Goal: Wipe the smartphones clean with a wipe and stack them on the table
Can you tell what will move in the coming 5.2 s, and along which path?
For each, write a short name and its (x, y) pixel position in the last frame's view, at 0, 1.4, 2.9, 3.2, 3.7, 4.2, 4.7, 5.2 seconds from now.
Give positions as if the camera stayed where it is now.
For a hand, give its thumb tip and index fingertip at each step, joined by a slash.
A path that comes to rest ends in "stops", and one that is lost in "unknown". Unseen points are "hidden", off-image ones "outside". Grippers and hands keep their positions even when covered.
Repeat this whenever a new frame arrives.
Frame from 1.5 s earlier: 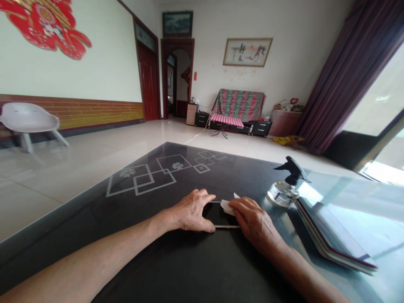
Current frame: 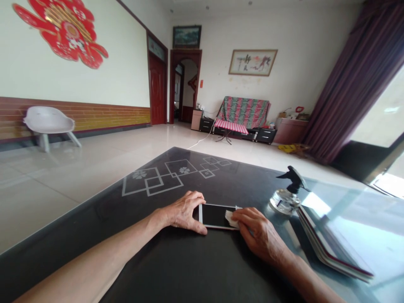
white wipe: (232, 218) (210, 216) (209, 212) (207, 211) (204, 219) (204, 221) (204, 211) (204, 211)
left hand: (207, 236)/(210, 205) (200, 230)/(208, 206) (200, 229)/(206, 206) (200, 229)/(205, 206) (200, 229)/(205, 206) (201, 230)/(205, 207) (199, 228)/(205, 206) (198, 226)/(205, 206)
right hand: (241, 222)/(231, 221) (220, 220)/(209, 220) (217, 214)/(208, 213) (210, 212)/(201, 209) (209, 215)/(201, 216) (209, 219)/(201, 221) (209, 212)/(198, 209) (210, 211)/(199, 209)

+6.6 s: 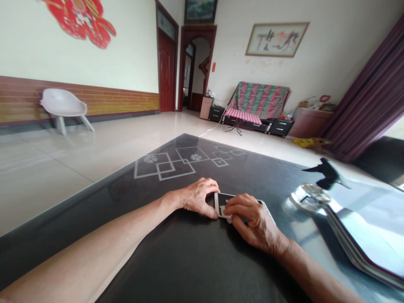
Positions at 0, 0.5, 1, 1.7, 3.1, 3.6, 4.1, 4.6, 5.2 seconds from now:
white smartphone: (242, 210) (241, 208) (242, 209) (240, 208) (236, 205) stops
white wipe: (226, 214) (256, 217) (231, 214) (259, 210) (255, 199) (257, 214) (251, 199) (246, 201) (242, 200)
left hand: (216, 219)/(222, 197) (218, 221)/(222, 197) (220, 219)/(224, 196) (215, 214)/(223, 196) (211, 211)/(219, 195) (211, 211)/(219, 194) (212, 212)/(218, 194) (212, 212)/(218, 194) (222, 220)/(220, 195)
right hand: (233, 213)/(224, 215) (264, 219)/(252, 218) (238, 218)/(227, 216) (266, 213)/(256, 213) (264, 203)/(252, 199) (264, 215)/(257, 218) (259, 204)/(247, 200) (252, 210)/(243, 207) (249, 210)/(239, 205)

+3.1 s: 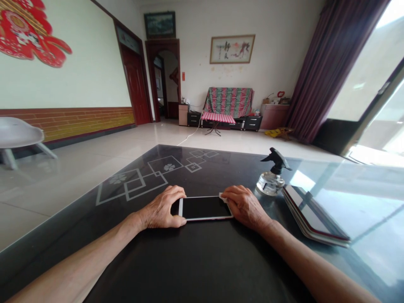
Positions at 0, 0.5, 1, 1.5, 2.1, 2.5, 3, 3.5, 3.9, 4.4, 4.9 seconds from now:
white smartphone: (206, 208) (204, 208) (204, 208) (204, 207) (204, 207) (205, 207) (205, 208) (205, 212) (212, 215) stops
white wipe: (223, 197) (224, 212) (219, 199) (214, 202) (210, 201) (210, 204) (217, 200) (219, 198) (221, 194) (223, 199) (221, 211)
left hand: (182, 221)/(188, 202) (182, 221)/(189, 201) (183, 221)/(188, 201) (183, 221)/(188, 201) (192, 227)/(190, 202) (191, 228)/(190, 201) (189, 231)/(189, 203) (190, 232)/(190, 206) (205, 243)/(200, 215) (206, 242)/(206, 211) (205, 239)/(207, 210)
right hand: (230, 199)/(221, 198) (229, 211)/(225, 216) (226, 202)/(216, 200) (220, 209)/(213, 208) (216, 210)/(208, 207) (220, 210)/(206, 205) (226, 206)/(215, 201) (229, 204)/(216, 198) (230, 199)/(218, 193) (231, 206)/(219, 203) (233, 219)/(215, 217)

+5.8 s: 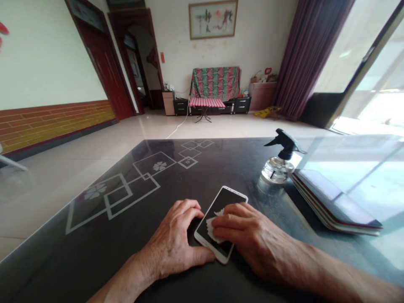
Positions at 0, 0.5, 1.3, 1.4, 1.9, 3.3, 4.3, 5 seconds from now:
white smartphone: (222, 223) (221, 223) (224, 217) (225, 213) (225, 206) (227, 206) (213, 206) (212, 214)
white wipe: (215, 227) (225, 199) (216, 205) (218, 201) (213, 204) (225, 201) (228, 194) (240, 188)
left hand: (213, 254)/(207, 220) (212, 256)/(206, 222) (216, 252)/(206, 221) (218, 248)/(206, 219) (221, 241)/(210, 214) (228, 236)/(214, 200) (228, 226)/(219, 193) (227, 230)/(225, 195)
right hand: (230, 239)/(213, 241) (239, 206)/(222, 203) (226, 213)/(212, 206) (226, 210)/(213, 203) (222, 210)/(212, 209) (234, 203)/(224, 203) (242, 197)/(229, 194) (254, 188)/(242, 186)

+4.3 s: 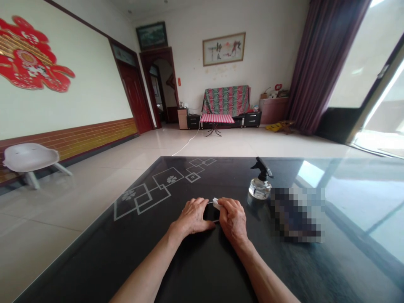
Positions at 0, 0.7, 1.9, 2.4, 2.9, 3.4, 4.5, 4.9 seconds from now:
white smartphone: (206, 211) (205, 216) (196, 211) (194, 211) (191, 211) stops
white wipe: (216, 203) (225, 199) (216, 198) (215, 200) (212, 201) (213, 201) (211, 204) (211, 204)
left hand: (214, 225)/(212, 202) (214, 229)/(216, 204) (204, 215)/(210, 195) (203, 214)/(208, 195) (200, 213)/(205, 194) stops
right hand: (225, 206)/(217, 203) (235, 200)/(227, 198) (223, 200)/(214, 200) (223, 203)/(212, 204) (220, 206)/(210, 206) (221, 203)/(212, 202) (221, 205)/(212, 207) (220, 205)/(211, 207)

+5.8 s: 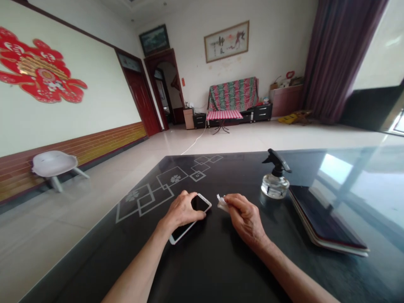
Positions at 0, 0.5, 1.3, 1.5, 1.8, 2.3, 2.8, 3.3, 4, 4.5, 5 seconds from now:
white smartphone: (191, 218) (192, 224) (200, 230) (201, 230) (206, 229) (205, 229) (196, 216) (195, 215) (196, 216) (192, 213) (199, 220)
white wipe: (222, 203) (218, 205) (221, 205) (221, 204) (221, 204) (224, 203) (224, 199) (218, 202) (217, 201) (214, 206) (218, 198)
left hand: (204, 215)/(200, 199) (204, 205)/(190, 200) (183, 235)/(209, 213) (186, 239)/(214, 217) (198, 246)/(210, 216) (210, 249)/(222, 219) (200, 232)/(212, 200) (200, 229)/(212, 200) (201, 231)/(214, 202) (197, 223)/(208, 197) (204, 235)/(217, 205)
right hand: (231, 203)/(223, 203) (227, 206)/(218, 206) (230, 205)/(220, 204) (230, 205)/(220, 204) (231, 205)/(221, 204) (233, 204)/(224, 203) (234, 201)/(225, 199) (224, 204)/(215, 204) (225, 205)/(215, 203) (221, 211)/(208, 208) (227, 204)/(215, 200)

